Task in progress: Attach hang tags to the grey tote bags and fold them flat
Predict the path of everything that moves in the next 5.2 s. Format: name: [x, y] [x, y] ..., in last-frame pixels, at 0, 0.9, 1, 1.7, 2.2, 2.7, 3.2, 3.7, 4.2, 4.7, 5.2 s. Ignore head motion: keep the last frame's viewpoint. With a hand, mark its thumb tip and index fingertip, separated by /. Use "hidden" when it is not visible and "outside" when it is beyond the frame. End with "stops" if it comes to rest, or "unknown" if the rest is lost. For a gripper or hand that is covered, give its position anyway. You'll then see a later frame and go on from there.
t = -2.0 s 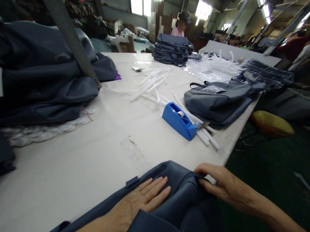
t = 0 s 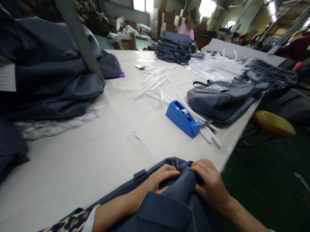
grey tote bag: [167, 204] [166, 203] [164, 201] [170, 198] [175, 189] [169, 195] outside outside outside outside outside
left hand: [177, 187]/[182, 177] [171, 189]/[180, 173] [168, 182]/[174, 166] [158, 203]/[175, 182] [156, 200]/[172, 187] [153, 196]/[166, 173] [43, 216]/[70, 178] outside outside/[102, 227] outside outside/[30, 223]
right hand: [192, 174]/[191, 176] [192, 180]/[199, 178] [186, 170]/[195, 171] [188, 152]/[191, 154] [194, 173]/[196, 171] [191, 160]/[194, 164] [153, 171]/[159, 162] [148, 162]/[159, 156] [138, 149]/[145, 145] outside/[92, 211] outside/[94, 206]

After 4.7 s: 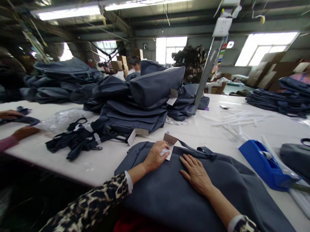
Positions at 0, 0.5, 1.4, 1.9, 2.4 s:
grey tote bag: [189, 190] [189, 186] [188, 192] [174, 186] [170, 179]
folded paper hang tag: [168, 146] [168, 149] [169, 156] [171, 158] [168, 154]
left hand: [170, 153]/[171, 148] [167, 144]/[170, 142] [167, 164]/[171, 154] [168, 165]/[174, 157] [167, 165]/[169, 155]
right hand: [180, 170]/[179, 158] [181, 169]/[180, 157] [175, 196]/[171, 177] unknown

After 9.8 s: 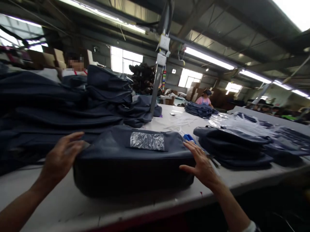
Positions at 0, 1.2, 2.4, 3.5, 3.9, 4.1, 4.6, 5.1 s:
grey tote bag: [136, 158] [146, 158] [145, 157] [142, 154] [139, 155] [138, 155] [135, 157] [139, 158]
left hand: [92, 147]/[95, 133] [122, 176]/[122, 181] [119, 158]/[119, 158] [102, 169]/[96, 141] [87, 174]/[76, 149] [91, 174]/[89, 157] [82, 179]/[82, 170] [81, 177]/[82, 166]
right hand: [183, 163]/[185, 143] [176, 174]/[173, 177] [158, 172]/[148, 166] [143, 160]/[139, 159] [141, 163]/[139, 159] [143, 165]/[140, 159] unknown

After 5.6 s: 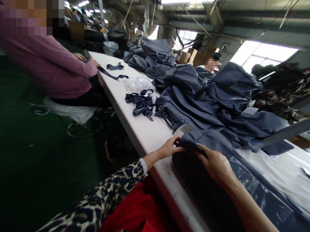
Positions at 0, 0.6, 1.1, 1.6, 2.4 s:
grey tote bag: [240, 187] [241, 193] [240, 191] [255, 210] [226, 189]
left hand: [187, 151]/[184, 142] [184, 150]/[179, 147] [182, 152]/[179, 148] [195, 155]/[200, 150] [194, 179]/[204, 170]
right hand: [198, 151]/[196, 144] [185, 174]/[184, 156] [189, 171]/[189, 161] [187, 174]/[182, 168] outside

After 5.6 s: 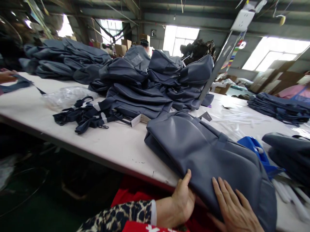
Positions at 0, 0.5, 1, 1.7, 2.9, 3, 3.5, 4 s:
grey tote bag: [208, 161] [207, 153] [198, 164] [193, 166] [187, 166] [188, 167] [184, 163] [181, 163]
left hand: [188, 168]/[196, 168] [199, 179]/[206, 166] [161, 185]/[163, 171] [176, 184]/[189, 162] [188, 178]/[196, 160] [193, 159]/[198, 145] [184, 153]/[188, 140] [183, 152]/[187, 139]

